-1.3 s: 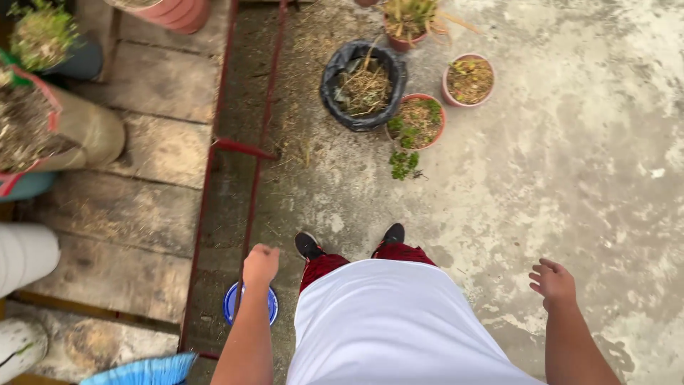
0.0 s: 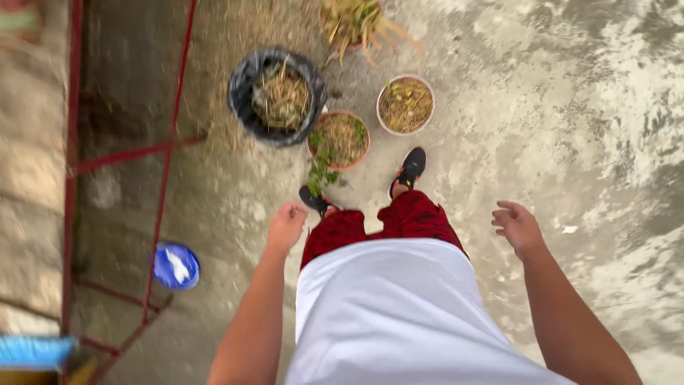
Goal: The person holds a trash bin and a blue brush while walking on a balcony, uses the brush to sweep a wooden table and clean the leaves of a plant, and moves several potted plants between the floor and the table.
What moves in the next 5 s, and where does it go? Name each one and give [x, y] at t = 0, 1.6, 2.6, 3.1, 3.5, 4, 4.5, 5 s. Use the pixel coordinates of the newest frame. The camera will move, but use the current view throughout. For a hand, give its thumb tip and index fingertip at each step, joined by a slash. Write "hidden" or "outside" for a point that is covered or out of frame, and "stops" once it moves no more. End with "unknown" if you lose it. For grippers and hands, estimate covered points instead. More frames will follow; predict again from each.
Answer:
terracotta-colored pot with leafy green plant: [340, 140] [312, 117] [331, 127] [340, 169] [217, 271] [83, 289] [19, 211] [15, 208]
left hand: [302, 215]/[301, 215] [324, 140]/[323, 140] [327, 159]/[328, 162] [341, 212]/[338, 202] [217, 309]/[218, 298] [100, 322]/[103, 312] [60, 243]/[63, 237] [22, 254]/[35, 250]
right hand: [494, 218]/[495, 205] [332, 82]/[334, 81] [355, 108]/[357, 104] [343, 129]/[339, 129] [237, 220]/[241, 220] [96, 240]/[100, 242] [16, 168]/[19, 169] [55, 162]/[75, 153]

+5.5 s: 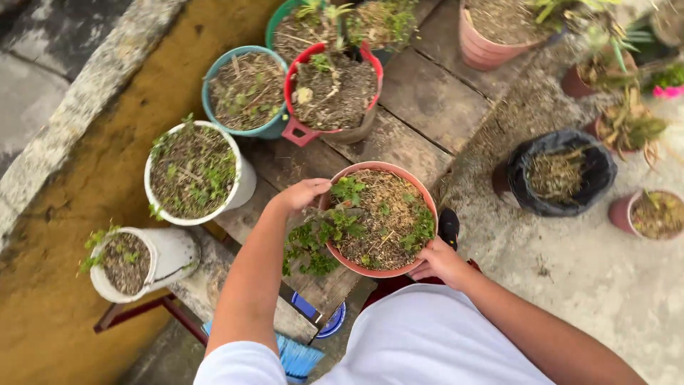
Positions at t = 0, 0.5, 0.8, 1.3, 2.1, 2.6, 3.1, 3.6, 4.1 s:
terracotta-colored pot with leafy green plant: [378, 219] [397, 179] [432, 132] [438, 107] [431, 104] [426, 103] [420, 100] [420, 97] [427, 114]
left hand: [329, 186]/[335, 187] [341, 179]/[346, 165] [380, 155]/[379, 140] [406, 148]/[401, 138] [443, 148]/[437, 139] [395, 129]/[392, 128] [398, 135]/[402, 124] [401, 140]/[402, 125] [405, 138]/[404, 135]
right hand: [417, 255]/[412, 247] [451, 190]/[444, 180] [489, 116]/[475, 106] [505, 105]/[501, 98] [493, 85]/[480, 76] [467, 164]/[461, 165] [451, 144]/[456, 130] [459, 139]/[470, 126] [468, 154]/[469, 141]

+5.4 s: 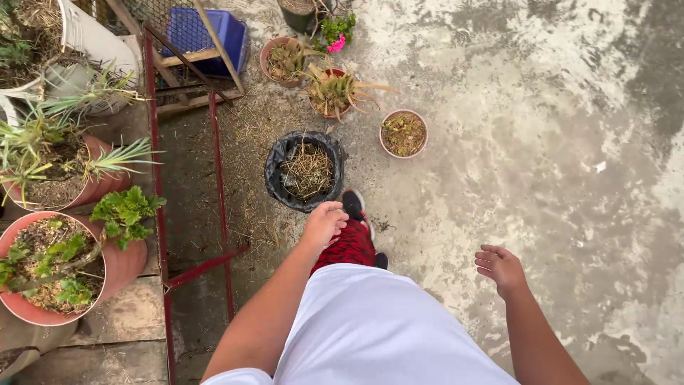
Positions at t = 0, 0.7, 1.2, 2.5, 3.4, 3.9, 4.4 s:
dark green bucket planter with handle and pink flower: [301, 12] [301, 12] [301, 12] [301, 12] outside outside outside
left hand: [338, 212]/[340, 205] [318, 102]/[322, 102] [335, 86]/[333, 88] [288, 49]/[285, 68] [346, 50]/[345, 57] unknown
right hand: [488, 253]/[482, 247] [484, 56]/[477, 56] outside outside outside outside outside

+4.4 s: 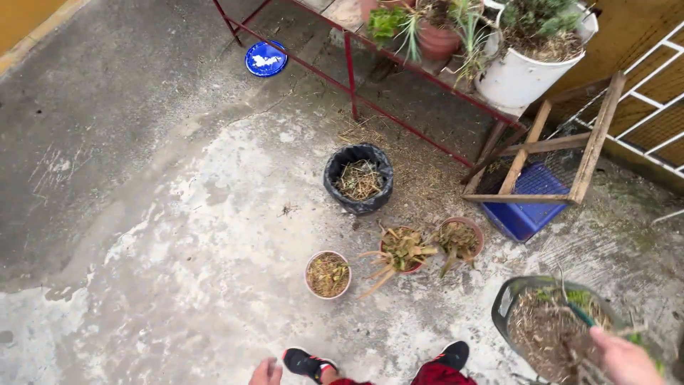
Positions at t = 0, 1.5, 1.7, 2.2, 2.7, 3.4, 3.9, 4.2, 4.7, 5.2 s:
dark green bucket planter with handle and pink flower: [556, 329] outside outside outside outside outside outside outside outside outside
right hand: [593, 326]/[597, 335] outside outside outside outside outside outside [312, 2]/[321, 2] [322, 10]/[331, 11] [301, 24]/[309, 28]

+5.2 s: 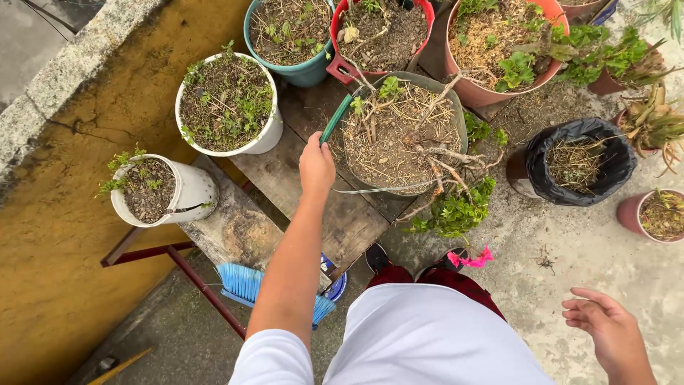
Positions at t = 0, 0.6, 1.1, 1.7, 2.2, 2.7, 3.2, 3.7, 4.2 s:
dark green bucket planter with handle and pink flower: [401, 134] [383, 143] stops
small pink pot with wilted yellowish plant: [656, 215] [656, 215] [656, 215] [656, 215] [656, 215] [656, 215] [585, 252] [648, 275] outside
left hand: [325, 143]/[319, 132] [310, 166]/[296, 158] [368, 259]/[371, 257] outside outside outside [630, 207]/[620, 214] outside/[667, 224] outside
right hand: [586, 305]/[574, 292] [597, 303]/[585, 289] [597, 378]/[587, 373] outside outside outside outside/[683, 233] outside outside

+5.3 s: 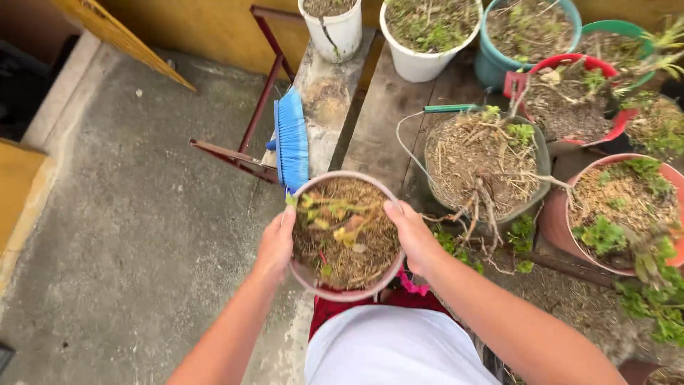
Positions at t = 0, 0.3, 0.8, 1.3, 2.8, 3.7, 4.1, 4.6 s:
small pink pot with wilted yellowish plant: [345, 235] [343, 186] [344, 107] [365, 86] [404, 81] hidden hidden hidden
left hand: [291, 216]/[301, 217] [304, 158]/[311, 169] [332, 57]/[332, 74] [346, 30]/[357, 44] [370, 202]/[374, 204] outside outside outside
right hand: [389, 210]/[380, 209] [381, 185]/[379, 180] [370, 137]/[379, 134] [357, 134]/[376, 129] [445, 309]/[462, 293] outside outside outside

